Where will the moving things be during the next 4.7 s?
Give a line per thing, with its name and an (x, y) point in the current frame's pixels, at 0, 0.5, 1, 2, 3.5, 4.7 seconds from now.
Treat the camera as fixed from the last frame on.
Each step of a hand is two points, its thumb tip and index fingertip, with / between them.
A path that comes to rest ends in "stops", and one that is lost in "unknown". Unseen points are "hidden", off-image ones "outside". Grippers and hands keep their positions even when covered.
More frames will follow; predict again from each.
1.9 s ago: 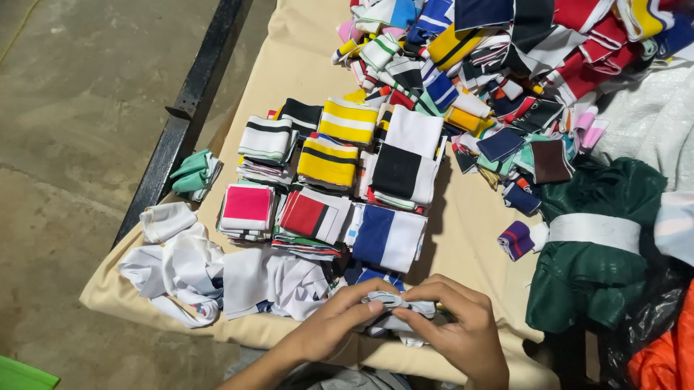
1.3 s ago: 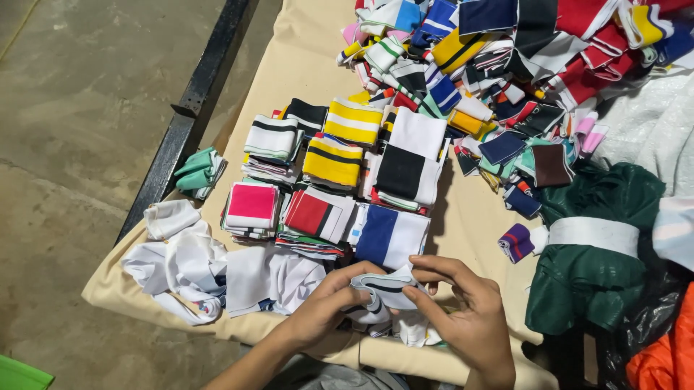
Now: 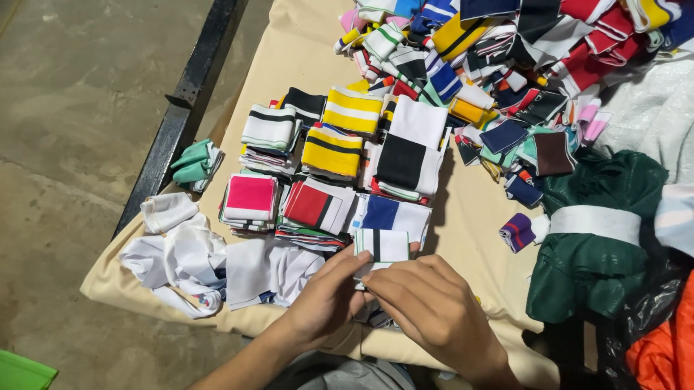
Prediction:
white fabric strip with black stripe and green edging: (381, 251) (383, 273) (342, 243) (242, 194) (251, 196) (251, 196)
white fabric strip with black stripe and green edging: hidden hidden (361, 290) hidden (378, 286) (382, 270)
left hand: (368, 255)/(391, 240) (380, 273)/(389, 250) (331, 242)/(320, 219) (233, 183)/(219, 170) (364, 294)/(346, 287) (371, 270)/(354, 299)
right hand: (372, 293)/(368, 280) (384, 267)/(383, 249) (362, 250)/(371, 233) (252, 198)/(258, 189) (395, 281)/(394, 275) (403, 285)/(405, 273)

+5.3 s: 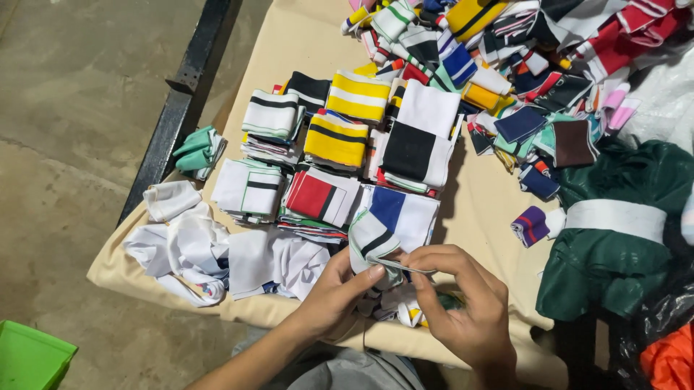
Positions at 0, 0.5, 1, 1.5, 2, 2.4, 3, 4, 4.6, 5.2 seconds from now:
white fabric strip with black stripe and green edging: (375, 247) (378, 285) (365, 301) (346, 279) (388, 257) (388, 260) (410, 265) (384, 259) (396, 293) (394, 251)
left hand: (382, 268)/(395, 249) (335, 242)/(364, 226) (310, 215)/(330, 198) (298, 189)/(328, 173) (394, 275)/(420, 253) (385, 279)/(423, 259) (382, 284)/(428, 269) (378, 258)/(381, 272) (402, 296)/(417, 313) (373, 252)/(373, 260)
right hand: (415, 273)/(415, 268) (474, 304)/(477, 300) outside/(517, 389) (426, 380)/(410, 370) (402, 258)/(407, 257) (400, 257)/(404, 253) (455, 220)/(466, 209) (369, 289)/(370, 286) (417, 259)/(408, 275) (428, 247)/(444, 233)

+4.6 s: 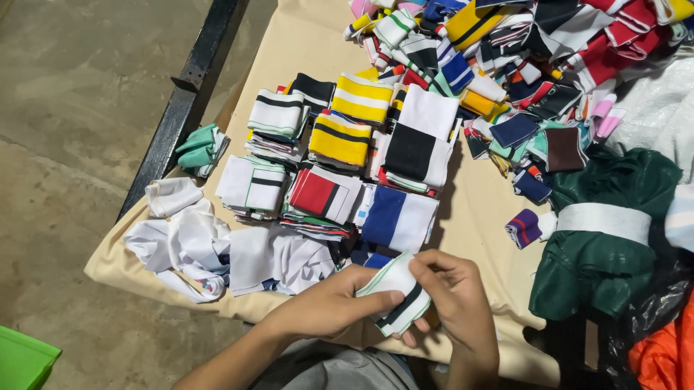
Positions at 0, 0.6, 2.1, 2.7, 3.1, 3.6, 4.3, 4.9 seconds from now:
white fabric strip with black stripe and green edging: (396, 294) (394, 253) (306, 79) (313, 91) stops
blue fabric strip with white stripes: (374, 260) (374, 260) (374, 260) (374, 260) (374, 260) (374, 260) (399, 264) (410, 269)
left hand: (403, 296)/(417, 313) (376, 252)/(375, 261) (292, 72)/(294, 66) (294, 87)/(296, 70) (297, 73)/(292, 58) (353, 253)/(347, 254) (371, 286)/(377, 276) (388, 263)/(393, 268)
right hand: (417, 261)/(407, 277) (428, 250)/(442, 236) (326, 73)/(330, 80) (327, 83)/(328, 80) (319, 71)/(325, 74) (420, 272)/(417, 270) (397, 281)/(409, 285) (409, 287)/(408, 282)

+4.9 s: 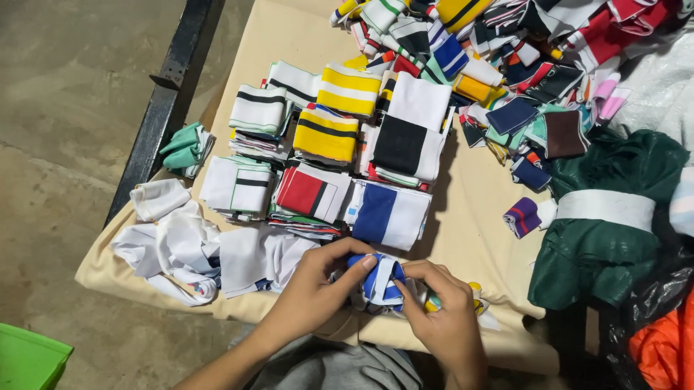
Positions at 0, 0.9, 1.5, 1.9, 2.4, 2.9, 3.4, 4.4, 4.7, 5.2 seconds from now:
blue fabric strip with white stripes: (378, 278) (398, 289) (414, 254) (410, 262) (357, 252) (325, 239) (319, 224) (348, 249) (341, 245) (338, 245)
left hand: (374, 260)/(379, 264) (393, 298)/(405, 279) (372, 302)/(396, 273) (353, 313)/(379, 295) (264, 217)/(292, 220) (250, 187)/(265, 193) (227, 158)/(249, 183) (394, 304)/(389, 289) (365, 262)/(375, 272) (376, 277)/(384, 286)
right hand: (398, 283)/(396, 278) (388, 285)/(387, 271) (431, 240)/(433, 234) (469, 226)/(466, 226) (434, 269)/(434, 273) (407, 278)/(395, 272) (400, 283)/(394, 286) (398, 269)/(404, 296) (406, 261)/(399, 291) (400, 262)/(400, 289)

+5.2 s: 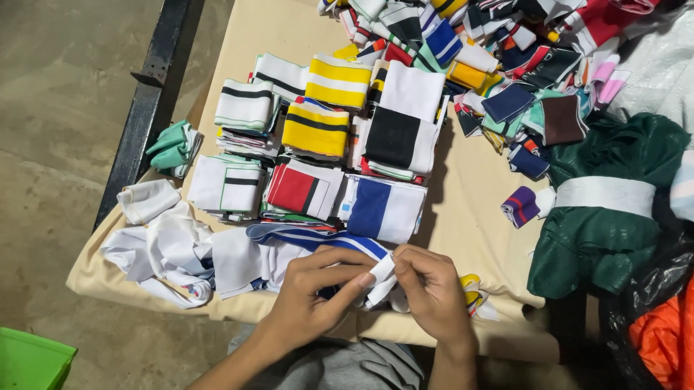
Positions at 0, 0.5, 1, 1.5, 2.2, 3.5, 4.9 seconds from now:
blue fabric strip with white stripes: (331, 243) (330, 242) (327, 244) (326, 242) (351, 263) (360, 254) (412, 303)
left hand: (370, 276)/(379, 283) (374, 281)/(373, 288) (383, 278)/(369, 300) (388, 286)/(365, 293) (383, 306)/(411, 343) (270, 238)/(296, 220) (317, 249)/(355, 271)
right hand: (395, 258)/(396, 286) (383, 260)/(390, 286) (383, 261)/(392, 285) (384, 279)/(388, 298) (437, 291)/(427, 312) (461, 277)/(445, 299) (457, 297)/(430, 310)

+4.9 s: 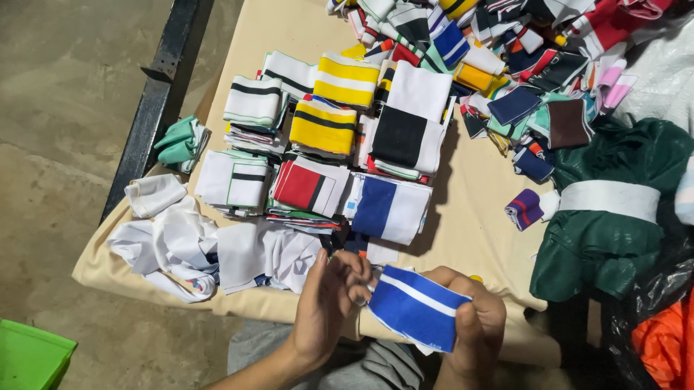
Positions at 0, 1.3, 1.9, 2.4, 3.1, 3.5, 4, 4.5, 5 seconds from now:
blue fabric strip with white stripes: (418, 309) (371, 276) (377, 277) (344, 261) (286, 56) (291, 63) (288, 73) (296, 73) (296, 73)
left hand: (323, 252)/(360, 275) (376, 274)/(392, 239) (342, 294)/(379, 228) (328, 257)/(319, 245) (272, 48)/(263, 13) (277, 64)/(279, 42) (271, 79)/(275, 56) (262, 48)/(252, 27) (383, 302)/(385, 272)
right hand: (464, 305)/(436, 316) (388, 271)/(378, 284) (388, 269)/(376, 270) (362, 250)/(362, 263) (300, 54)/(296, 42) (299, 56)/(305, 60) (302, 71)/(304, 61) (350, 67)/(352, 50) (404, 304)/(417, 284)

